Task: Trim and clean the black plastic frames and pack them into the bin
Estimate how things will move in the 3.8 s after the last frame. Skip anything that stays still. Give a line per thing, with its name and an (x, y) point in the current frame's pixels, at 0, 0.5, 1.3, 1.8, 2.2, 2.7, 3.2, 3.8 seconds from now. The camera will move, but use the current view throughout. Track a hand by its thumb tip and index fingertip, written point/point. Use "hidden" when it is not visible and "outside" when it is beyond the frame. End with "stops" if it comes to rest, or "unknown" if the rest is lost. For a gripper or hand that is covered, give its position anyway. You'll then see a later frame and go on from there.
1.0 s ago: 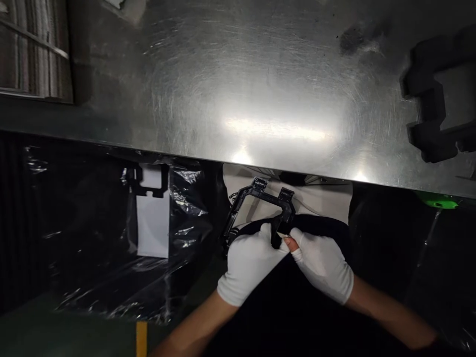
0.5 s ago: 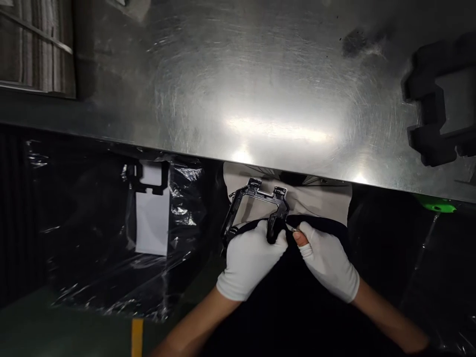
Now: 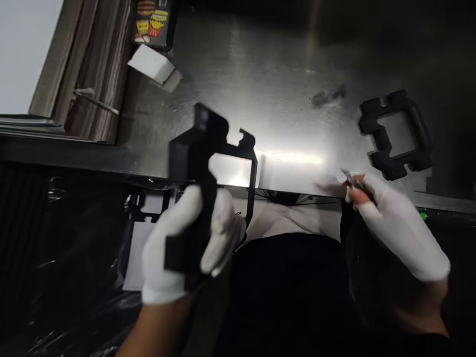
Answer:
black plastic frame: (254, 211) (255, 154) (264, 158) (239, 168) (244, 201) (175, 238) (202, 257) (242, 249)
slim metal utility knife: (354, 181) (301, 172) (285, 167) (311, 138) stops
small white sponge block: (151, 63) (151, 63) (151, 63) (151, 63) (151, 63) (151, 63) (180, 98) (231, 225)
right hand: (347, 191)/(341, 196) (311, 179)/(303, 177) (297, 176)/(292, 171) (300, 157)/(295, 138) (283, 190)/(267, 204) (183, 120)/(182, 112) (161, 115)/(151, 90) (236, 237)/(213, 217)

